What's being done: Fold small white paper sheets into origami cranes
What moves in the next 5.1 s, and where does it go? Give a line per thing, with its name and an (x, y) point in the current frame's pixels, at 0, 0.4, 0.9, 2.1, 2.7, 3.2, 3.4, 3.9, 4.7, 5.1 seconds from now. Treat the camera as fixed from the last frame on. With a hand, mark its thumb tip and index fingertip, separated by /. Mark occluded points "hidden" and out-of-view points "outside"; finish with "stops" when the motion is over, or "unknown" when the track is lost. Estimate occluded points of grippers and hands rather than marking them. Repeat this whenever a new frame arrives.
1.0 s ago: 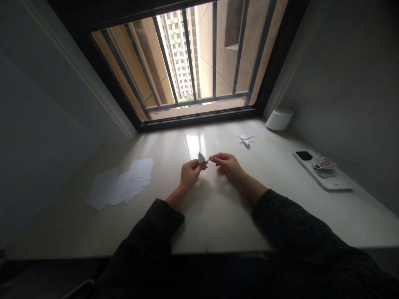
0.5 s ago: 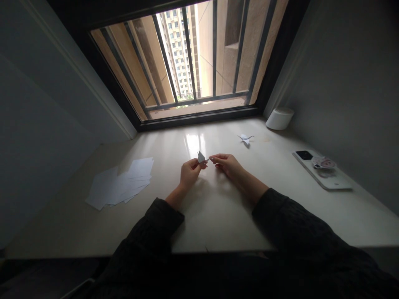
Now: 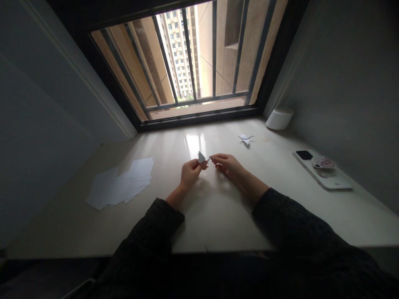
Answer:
left hand: (207, 163)/(207, 163) (207, 162)/(206, 163) (207, 162)/(206, 163) (207, 162)/(207, 165) (207, 163)/(206, 167) (207, 163)/(206, 165) (209, 163)/(208, 166) (210, 163)/(209, 167) (202, 159)/(206, 163) (201, 157)/(201, 157)

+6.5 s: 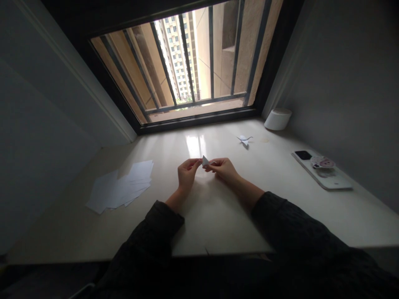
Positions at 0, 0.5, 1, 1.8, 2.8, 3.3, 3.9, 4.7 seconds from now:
right hand: (204, 166)/(204, 166) (204, 164)/(205, 166) (204, 162)/(205, 165) (206, 161)/(207, 164) (206, 163)/(206, 165) (211, 156)/(209, 156) (211, 159)/(211, 160) (209, 158)/(206, 156)

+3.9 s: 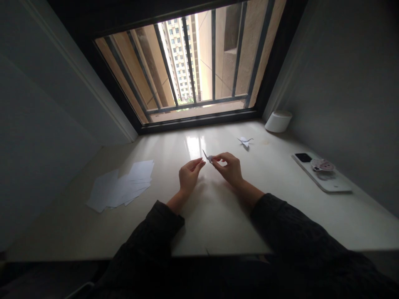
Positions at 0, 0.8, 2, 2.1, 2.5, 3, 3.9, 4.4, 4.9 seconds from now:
white origami paper crane: (209, 158) (206, 160) (201, 153) (201, 153) (202, 155) (203, 154) (202, 154) (200, 152) (204, 150)
left hand: (205, 163)/(203, 159) (203, 162)/(203, 159) (201, 153)/(201, 161) (200, 153)/(201, 161) (200, 152)/(201, 162) (197, 150)/(201, 160) (194, 151)/(199, 160) (192, 151)/(197, 159) (204, 152)/(207, 157)
right hand: (211, 160)/(212, 161) (209, 159)/(207, 157) (204, 150)/(206, 157) (203, 150)/(206, 155) (203, 151)/(205, 160) (207, 148)/(206, 158) (209, 149)/(207, 157) (211, 146)/(207, 148) (209, 149)/(207, 144)

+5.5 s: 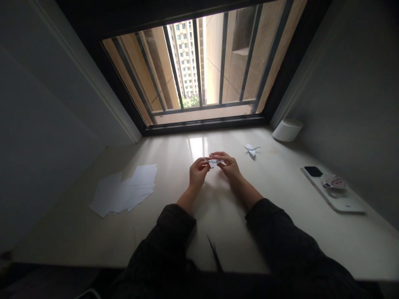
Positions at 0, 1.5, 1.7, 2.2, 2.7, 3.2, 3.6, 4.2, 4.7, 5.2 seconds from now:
right hand: (214, 161)/(211, 156) (217, 162)/(217, 164) (216, 162)/(215, 165) (210, 164)/(209, 170) (208, 168)/(208, 171) (207, 172)/(208, 170) (208, 173)/(210, 172) (220, 158)/(218, 156) (215, 161)/(216, 165) (215, 162)/(215, 165)

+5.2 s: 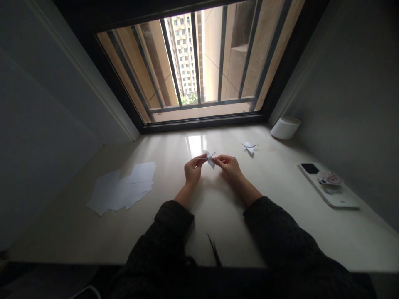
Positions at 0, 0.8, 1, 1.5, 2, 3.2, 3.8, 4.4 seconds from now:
white origami paper crane: (210, 159) (211, 161) (210, 161) (248, 155) (253, 155) stops
left hand: (207, 160)/(206, 154) (207, 160)/(208, 156) (207, 160)/(208, 156) (213, 162)/(211, 154) (213, 162)/(213, 157) (214, 162)/(214, 158) (214, 161)/(214, 158) (204, 164)/(203, 161)
right hand: (213, 160)/(213, 162) (218, 155)/(218, 154) (218, 156)/(218, 156) (256, 150)/(255, 150) (261, 148)/(260, 149) (262, 146)/(260, 146) (270, 140)/(268, 138) (217, 174)/(213, 172)

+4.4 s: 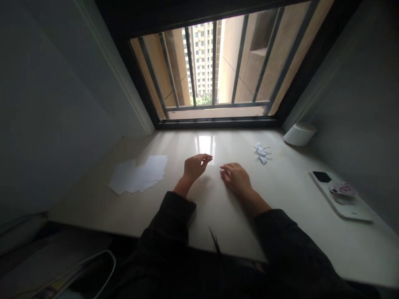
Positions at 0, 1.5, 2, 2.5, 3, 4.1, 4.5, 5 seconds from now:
small white paper sheet: hidden (216, 154) (218, 156) (218, 159) (219, 162) stops
left hand: (212, 160)/(211, 158) (217, 154)/(218, 156) (221, 159)/(221, 158) (214, 156)/(210, 149) (219, 160)/(218, 156) stops
right hand: (223, 171)/(219, 168) (218, 170)/(222, 160) (230, 161)/(228, 161) (228, 162)/(227, 163) (228, 162)/(227, 162) (228, 162)/(229, 158) stops

